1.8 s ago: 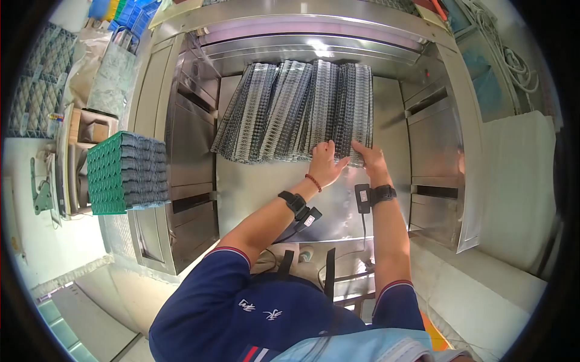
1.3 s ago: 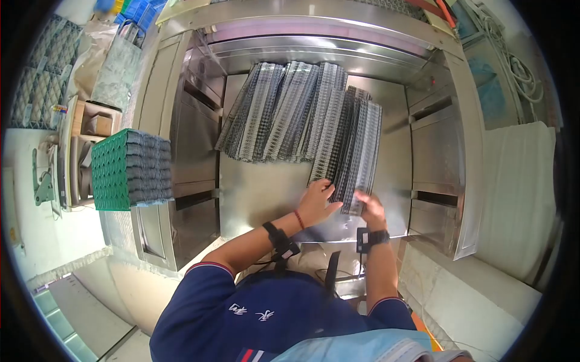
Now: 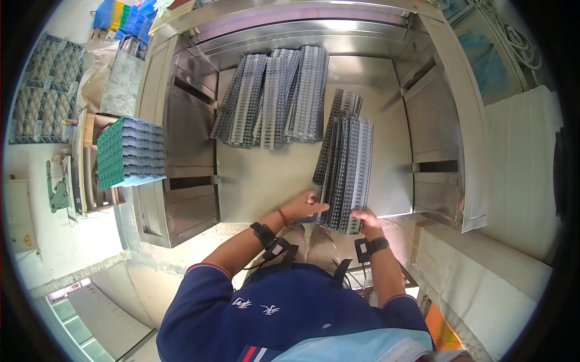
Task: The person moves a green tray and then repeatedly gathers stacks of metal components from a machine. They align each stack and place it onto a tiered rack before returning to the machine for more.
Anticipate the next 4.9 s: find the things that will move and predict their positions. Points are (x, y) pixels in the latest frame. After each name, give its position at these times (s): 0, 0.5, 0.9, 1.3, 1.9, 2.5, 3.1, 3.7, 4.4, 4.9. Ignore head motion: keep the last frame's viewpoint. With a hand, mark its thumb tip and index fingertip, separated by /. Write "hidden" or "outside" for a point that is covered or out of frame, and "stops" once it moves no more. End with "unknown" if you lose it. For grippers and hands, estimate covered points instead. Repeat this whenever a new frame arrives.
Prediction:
thick stack of perforated metal strips: (348, 174) (359, 195) (314, 197) (267, 209) (261, 218) (280, 206) (292, 203) (307, 210) (327, 330) outside
left hand: (324, 208)/(322, 200) (338, 243)/(343, 217) (322, 257)/(329, 224) (328, 219)/(333, 220) (257, 223)/(246, 200) (256, 206)/(258, 178) (263, 206)/(260, 177) (267, 206)/(270, 179) (313, 292)/(327, 278) (307, 340)/(319, 325)
right hand: (352, 213)/(346, 206) (342, 240)/(342, 223) (329, 249)/(336, 218) (317, 218)/(307, 192) (315, 209)/(305, 194) (333, 221)/(328, 193) (327, 222)/(346, 191) (338, 234)/(350, 209) (310, 339)/(324, 330) outside

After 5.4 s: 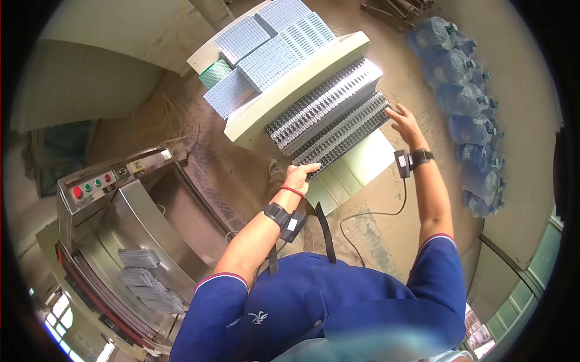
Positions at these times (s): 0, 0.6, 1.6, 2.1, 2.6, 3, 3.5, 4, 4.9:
thick stack of perforated metal strips: (343, 138) (345, 138) (334, 148) hidden hidden hidden hidden hidden hidden
medium stack of perforated metal strips: (138, 269) (138, 269) (138, 269) (138, 269) (138, 269) (138, 269) (139, 269) (144, 261) (149, 261)
left hand: (318, 164)/(313, 154) (313, 159)/(312, 153) (180, 234)/(184, 226) (159, 281)/(164, 280) (168, 285)/(170, 283) (157, 270)/(159, 267) (151, 276)/(161, 271) (159, 272)/(164, 269) (160, 273)/(165, 270)
right hand: (385, 112)/(393, 107) (381, 99)/(371, 97) (392, 161)/(382, 155) (145, 260)/(147, 260) (123, 265)/(126, 261) (117, 262)/(114, 257) (124, 278)/(124, 271) (121, 268)/(121, 258) (127, 273)/(127, 260)

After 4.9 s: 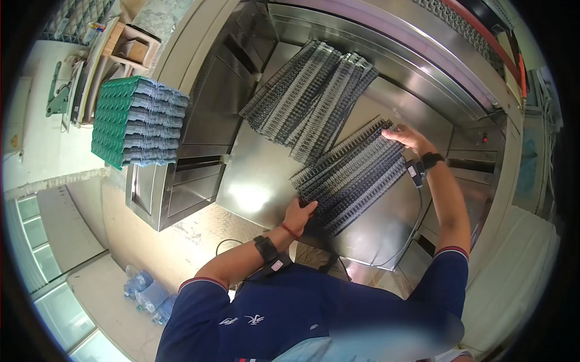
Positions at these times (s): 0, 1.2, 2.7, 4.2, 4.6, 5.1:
medium stack of perforated metal strips: (347, 165) (360, 171) (290, 184) (295, 255) (293, 322) (246, 339)
left hand: (315, 202)/(311, 196) (323, 208)/(313, 182) (236, 186)/(237, 176) (259, 213)/(267, 204) (316, 311)/(326, 305) (283, 340)/(287, 337)
right hand: (383, 132)/(390, 138) (405, 163)/(403, 137) (341, 166)/(343, 158) (303, 265)/(312, 250) (279, 314)/(298, 318) (227, 333)/(235, 337)

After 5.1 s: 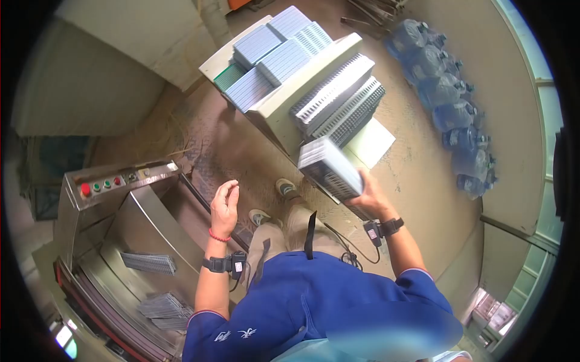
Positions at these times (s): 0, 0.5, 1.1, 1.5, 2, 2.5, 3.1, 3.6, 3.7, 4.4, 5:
medium stack of perforated metal strips: (331, 168) (370, 154) (360, 145) (354, 149) stops
thin stack of perforated metal strips: (149, 262) (149, 262) (149, 262) (149, 262) (149, 262) (149, 262) (149, 262) (142, 259) (143, 256) (161, 245) (158, 255)
loose pile of perforated metal strips: (167, 311) (167, 311) (167, 311) (167, 311) (167, 311) (171, 305) (167, 302) (163, 297) (160, 300) stops
left hand: (235, 190)/(234, 183) (264, 194)/(264, 187) (260, 205)/(258, 200) (194, 249)/(192, 246) (159, 285)/(160, 292) (180, 323)/(194, 330) (172, 314)/(188, 317) (166, 304)/(183, 309) (165, 306)/(180, 315) (134, 245)/(134, 251) (139, 263)/(139, 262)
right hand: (347, 202)/(352, 172) (369, 151)/(366, 149) (357, 139)/(368, 145) (346, 164)/(345, 165) (199, 235)/(196, 227) (171, 261)/(166, 253) (162, 273)/(145, 250) (163, 265)/(142, 246) (165, 260)/(143, 242) (178, 249)/(177, 237) (168, 253)/(160, 247)

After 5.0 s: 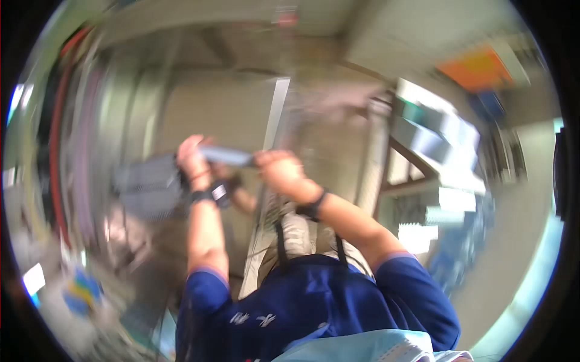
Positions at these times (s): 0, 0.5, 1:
thin stack of perforated metal strips: (231, 157) (301, 179) (451, 251)
left hand: (196, 139)/(196, 137) (258, 144)/(261, 131) (402, 203)/(399, 199)
right hand: (263, 173)/(262, 158) (322, 198)/(326, 187) (447, 257)/(449, 251)

